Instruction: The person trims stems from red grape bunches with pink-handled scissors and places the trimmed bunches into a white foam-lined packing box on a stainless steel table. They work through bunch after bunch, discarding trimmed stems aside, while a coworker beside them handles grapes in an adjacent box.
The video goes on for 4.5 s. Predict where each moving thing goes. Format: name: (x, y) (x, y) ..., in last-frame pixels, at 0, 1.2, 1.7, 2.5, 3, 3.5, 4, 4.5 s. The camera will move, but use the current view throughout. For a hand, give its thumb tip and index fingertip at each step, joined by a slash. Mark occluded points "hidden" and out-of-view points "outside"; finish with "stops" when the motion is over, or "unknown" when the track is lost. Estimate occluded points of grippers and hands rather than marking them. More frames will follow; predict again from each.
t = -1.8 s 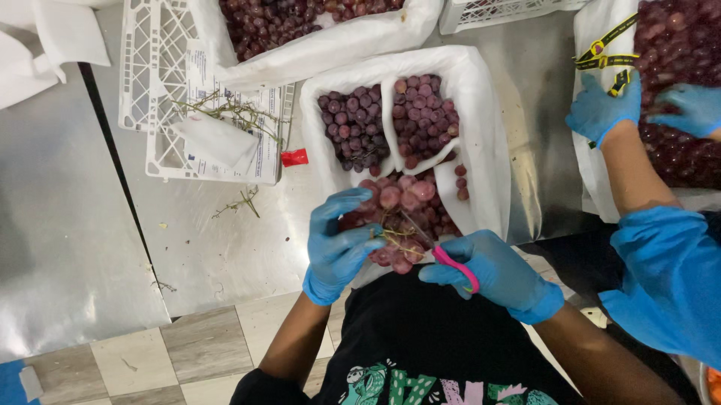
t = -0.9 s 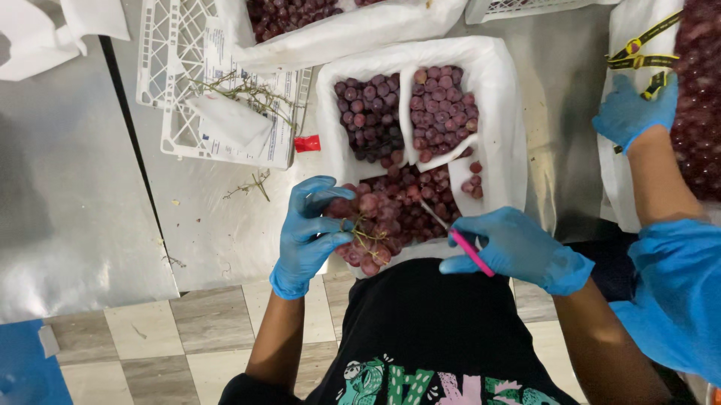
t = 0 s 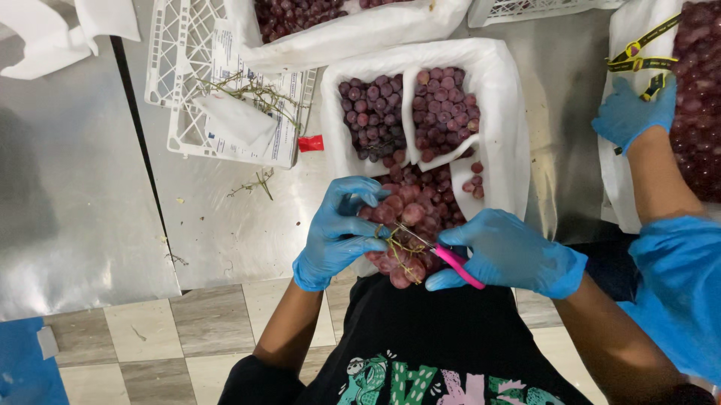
pink-handled scissors: (442, 253) (476, 235) (442, 242) (434, 234) (437, 236) (459, 244) (447, 242) (439, 199)
red grape bunch with green stem: (401, 234) (405, 226) (402, 182) (404, 196) (402, 199) (393, 206) (398, 198) (410, 128)
left hand: (388, 252)/(385, 237) (391, 241)/(389, 230) (391, 191)/(387, 191) (410, 226)/(401, 221) (395, 218)/(384, 225) (361, 210)/(356, 216) (363, 186)/(364, 191) (381, 127)/(384, 130)
right hand: (436, 291)/(449, 255) (457, 266)/(457, 248) (430, 261)/(432, 262) (418, 240)/(425, 257) (420, 244)/(426, 259) (456, 267)/(461, 275) (438, 267)/(438, 269) (423, 210)/(429, 219)

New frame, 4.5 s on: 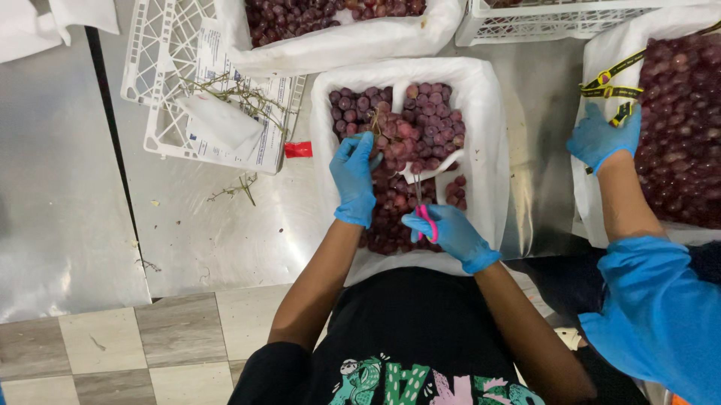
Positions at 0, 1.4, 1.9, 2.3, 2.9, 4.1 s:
pink-handled scissors: (422, 210) (388, 170) (388, 164) (387, 163) (397, 178) (394, 174)
red grape bunch with green stem: (397, 139) (387, 134) stops
left hand: (368, 138)/(371, 141) (357, 135)/(357, 131) (359, 142)/(355, 133) (370, 160)/(356, 139) (368, 162)/(354, 136) (362, 151)/(360, 128)
right hand: (407, 221)/(412, 230) (372, 181)/(391, 185) (373, 177)/(396, 183) (372, 177)/(396, 177) (381, 190)/(395, 199) (379, 190)/(396, 189)

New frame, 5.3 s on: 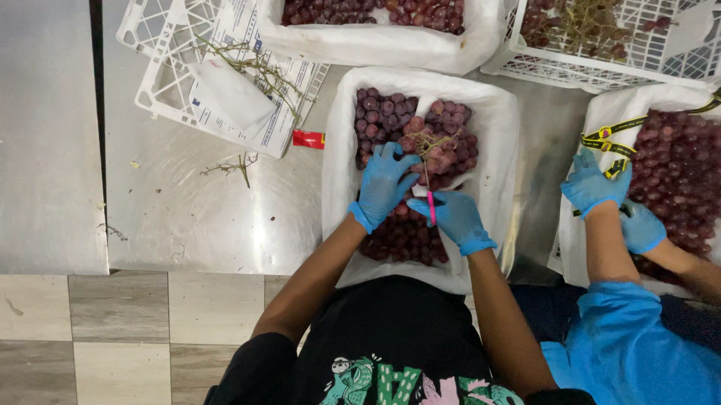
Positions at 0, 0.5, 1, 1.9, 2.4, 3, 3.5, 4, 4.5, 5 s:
pink-handled scissors: (429, 195) (430, 191) (436, 188) (425, 201) (456, 198) (417, 189) (421, 189) (416, 183) (423, 190) (435, 202)
left hand: (416, 178)/(417, 161) (417, 179)/(412, 161) (408, 180)/(400, 168) (412, 162)/(419, 142) (409, 160)/(426, 144) (399, 158)/(399, 139) (399, 160)/(398, 142) (401, 162)/(398, 147) (390, 168)/(398, 155) (401, 179)/(397, 156)
right hand: (410, 204)/(427, 210) (412, 202)/(428, 199) (446, 172)/(422, 197) (427, 186)/(416, 202) (437, 201)/(437, 205) (401, 194)/(407, 209) (409, 191)/(405, 200) (398, 188)/(405, 200) (410, 197)/(423, 160) (420, 212)/(426, 206)

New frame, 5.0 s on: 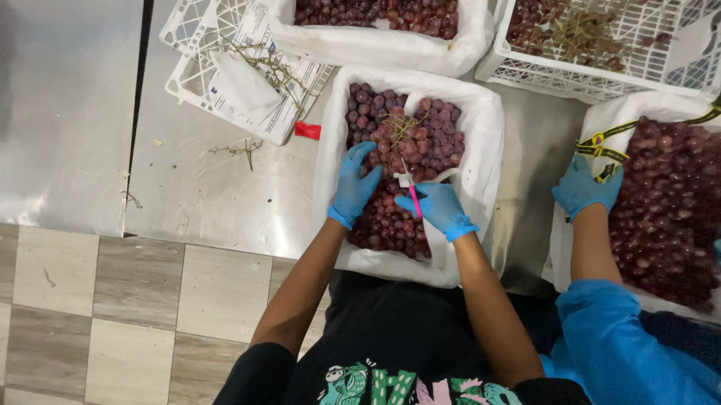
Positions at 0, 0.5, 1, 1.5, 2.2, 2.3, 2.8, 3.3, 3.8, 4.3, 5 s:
pink-handled scissors: (412, 190) (420, 187) (411, 176) (400, 172) (411, 182) (412, 181) (414, 178) (406, 174) (403, 169) (405, 176) (405, 185)
left hand: (379, 164)/(375, 141) (403, 172)/(387, 145) (382, 145)/(380, 133) (382, 157)/(380, 144) (392, 168)/(380, 145) (398, 163)/(382, 141) (395, 159)/(383, 143) (386, 157)/(380, 139) (384, 160)/(377, 143) (383, 168)/(375, 148) (376, 166)/(361, 148)
right hand: (395, 198)/(405, 195) (404, 197)/(418, 199) (394, 178)/(396, 193) (381, 173)/(386, 185) (397, 193)/(410, 193) (397, 192)/(409, 193) (400, 189)/(413, 189) (392, 189)/(408, 192) (389, 184)/(412, 182) (392, 191)/(406, 192) (388, 196)/(396, 202)

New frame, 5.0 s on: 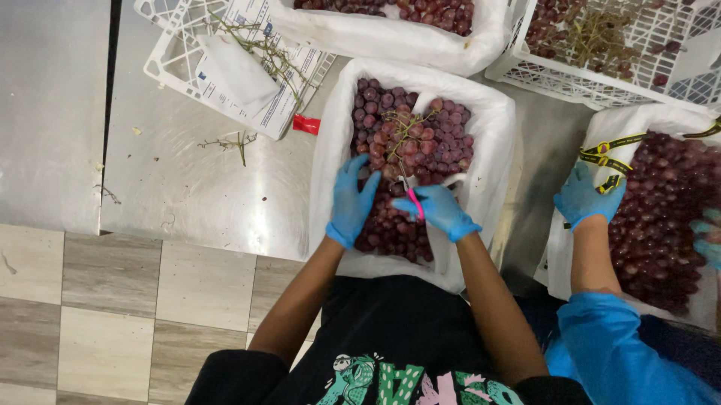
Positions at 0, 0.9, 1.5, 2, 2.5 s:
pink-handled scissors: (411, 192) (395, 181) (400, 188) (391, 180) (416, 204)
left hand: (383, 173)/(368, 153) (379, 153)/(374, 145) (370, 167)/(366, 148) (381, 171)/(380, 151) (384, 186)/(373, 163)
right hand: (395, 204)/(401, 209) (373, 182)/(385, 195) (383, 202)/(397, 204) (376, 193)/(387, 197) (405, 220)/(414, 221)

